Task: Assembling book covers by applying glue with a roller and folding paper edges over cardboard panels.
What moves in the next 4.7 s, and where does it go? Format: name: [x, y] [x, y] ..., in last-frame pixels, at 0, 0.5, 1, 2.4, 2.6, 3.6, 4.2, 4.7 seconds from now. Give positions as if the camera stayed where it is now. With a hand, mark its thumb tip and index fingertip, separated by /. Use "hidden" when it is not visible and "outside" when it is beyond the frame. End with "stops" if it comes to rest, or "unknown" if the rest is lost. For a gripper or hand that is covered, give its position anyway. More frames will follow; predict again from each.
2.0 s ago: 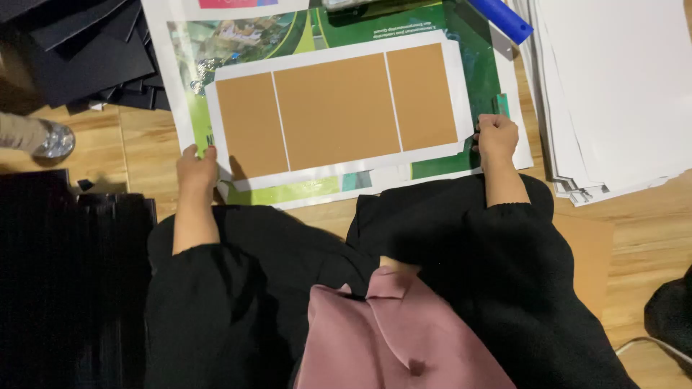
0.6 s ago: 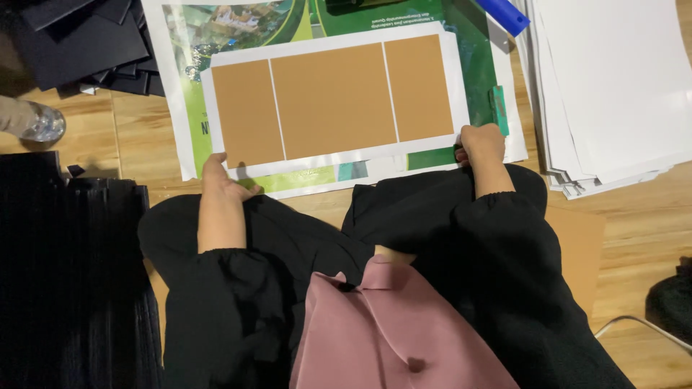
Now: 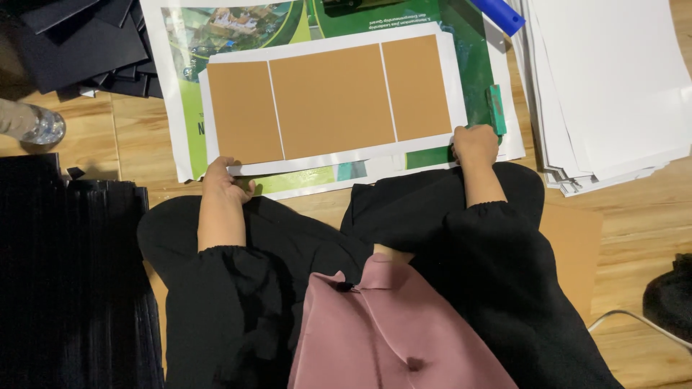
left hand: [232, 161]/[236, 166] [232, 160]/[228, 169] [230, 156]/[219, 172] [235, 142]/[243, 151] [232, 144]/[241, 152] [180, 113]/[204, 126] [203, 57]/[206, 70] [230, 105]/[209, 91]
right hand: [461, 137]/[456, 145] [461, 132]/[458, 135] [456, 132]/[454, 133] [314, 178]/[302, 169] [333, 167]/[337, 157] [472, 71]/[461, 89] [457, 37]/[455, 49] [439, 67]/[452, 45]

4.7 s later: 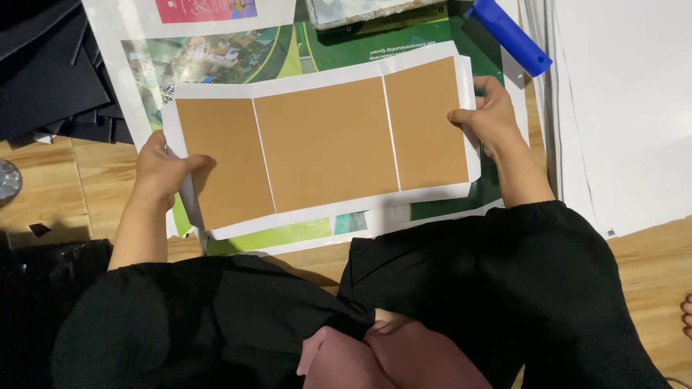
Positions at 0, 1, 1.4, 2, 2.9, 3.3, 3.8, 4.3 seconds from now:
book cover with three brown cardboard panels: [325, 145] [331, 154] [327, 154] [327, 149] [325, 147] [329, 142] [329, 128] [327, 140]
left hand: [210, 159]/[186, 142] [162, 153]/[123, 117] [209, 160]/[187, 148] [204, 164]/[203, 144] [194, 166]/[198, 140] [153, 121]/[180, 131] [115, 100]/[200, 119] [170, 142]/[185, 141]
right hand: [451, 116]/[466, 89] [503, 135]/[527, 102] [446, 132]/[454, 117] [458, 126]/[472, 119] [456, 126]/[446, 115] [516, 68]/[432, 76] [497, 61]/[424, 80] [495, 63]/[425, 99]

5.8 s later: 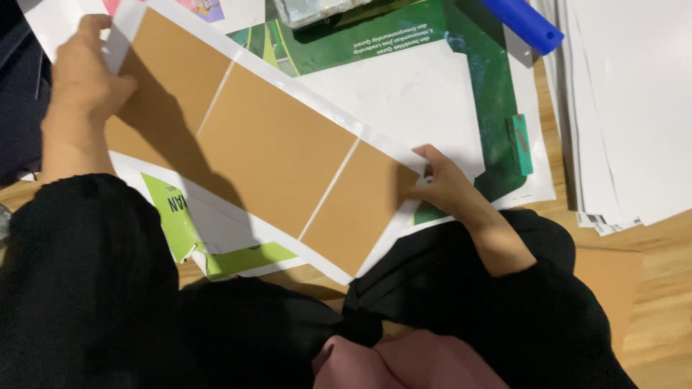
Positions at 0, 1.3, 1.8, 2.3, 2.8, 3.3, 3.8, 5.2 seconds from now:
green utility knife: [520, 145] [520, 145] [520, 145] [465, 114] [383, 160] [404, 199] [368, 163] [346, 135]
left hand: [122, 83]/[109, 24] [297, 145]/[326, 120] [341, 165]/[349, 127] [338, 161]/[338, 131] [332, 158]/[332, 131] [329, 159]/[331, 132] [324, 159]/[330, 133] [306, 139]/[297, 107]
right hand: [402, 193]/[405, 165] [402, 191]/[383, 160] [397, 179]/[385, 163] [469, 133]/[468, 105] [398, 168]/[390, 157] [418, 204]/[418, 200] [382, 172]/[377, 162] [357, 148]/[351, 132]

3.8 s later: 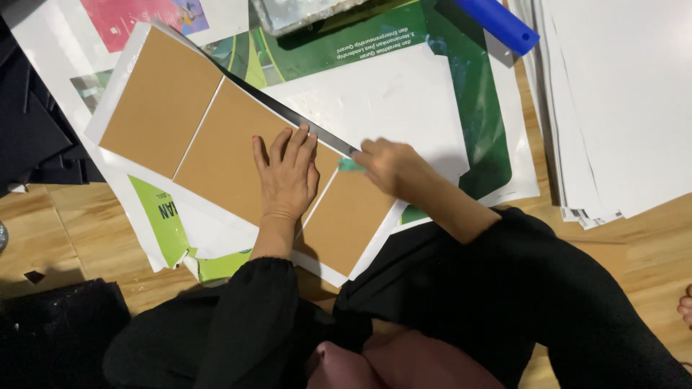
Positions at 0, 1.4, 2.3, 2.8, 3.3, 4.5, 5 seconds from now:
green utility knife: [353, 165] [330, 138] [283, 119] [326, 170] [383, 188] [256, 96] [227, 80]
left hand: [310, 163]/[314, 137] [291, 144]/[280, 112] [253, 129]/[252, 101] [250, 126]/[251, 102] [254, 127]/[255, 103] [211, 104]/[208, 82] [204, 105]/[202, 82]
right hand: [367, 173]/[362, 164] [342, 151]/[336, 135] [299, 128]/[293, 119] [341, 173]/[333, 163] [393, 194]/[391, 189] [262, 105]/[259, 92] [241, 91]/[238, 79]

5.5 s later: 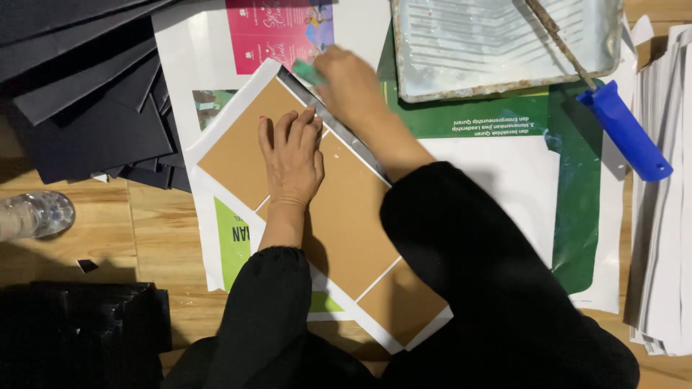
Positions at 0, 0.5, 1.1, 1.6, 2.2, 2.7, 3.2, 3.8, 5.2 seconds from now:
book cover with three brown cardboard panels: [337, 211] [337, 213] [339, 215] [344, 217] [338, 210] [353, 226] [351, 233] [394, 265] [347, 203]
green utility knife: [309, 73] [291, 81] [325, 119] [362, 172] [445, 232] [480, 272] [572, 235] stops
left hand: [312, 151]/[316, 121] [312, 152]/[315, 129] [309, 143]/[302, 111] [311, 146]/[312, 98] [315, 131]/[317, 103] [409, 257]/[443, 194] [402, 258]/[438, 212] [277, 238]/[257, 200] [384, 209]/[412, 177]
right hand: [321, 90]/[325, 77] [309, 94]/[306, 82] [335, 127]/[328, 116] [376, 177]/[369, 166] [456, 235]/[459, 225] [489, 273]/[485, 265] [580, 243]/[637, 241] [592, 330]/[506, 263] [447, 252]/[443, 224]

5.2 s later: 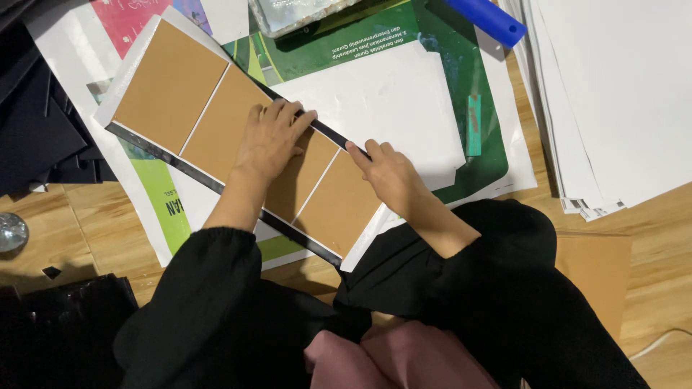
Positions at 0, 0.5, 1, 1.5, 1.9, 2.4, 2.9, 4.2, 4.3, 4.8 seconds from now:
green utility knife: [474, 125] [474, 125] [341, 128] [384, 194] [325, 130] [357, 143] [384, 155] [318, 140] [321, 147] [283, 105]
left hand: [301, 152]/[313, 114] [325, 160]/[314, 119] [307, 149]/[306, 122] [305, 148]/[304, 122] [297, 148]/[300, 123] [298, 151]/[302, 125] [299, 150]/[303, 124] [281, 124]/[281, 89] [270, 120]/[267, 84] [256, 121]/[253, 84]
right hand: [365, 175]/[353, 149] [408, 127]/[421, 105] [352, 134]/[346, 122] [401, 197]/[388, 189] [339, 140]/[333, 128] [362, 151]/[365, 139] [389, 165]/[387, 153] [336, 147]/[324, 134] [343, 153]/[331, 141] [298, 112]/[288, 99]

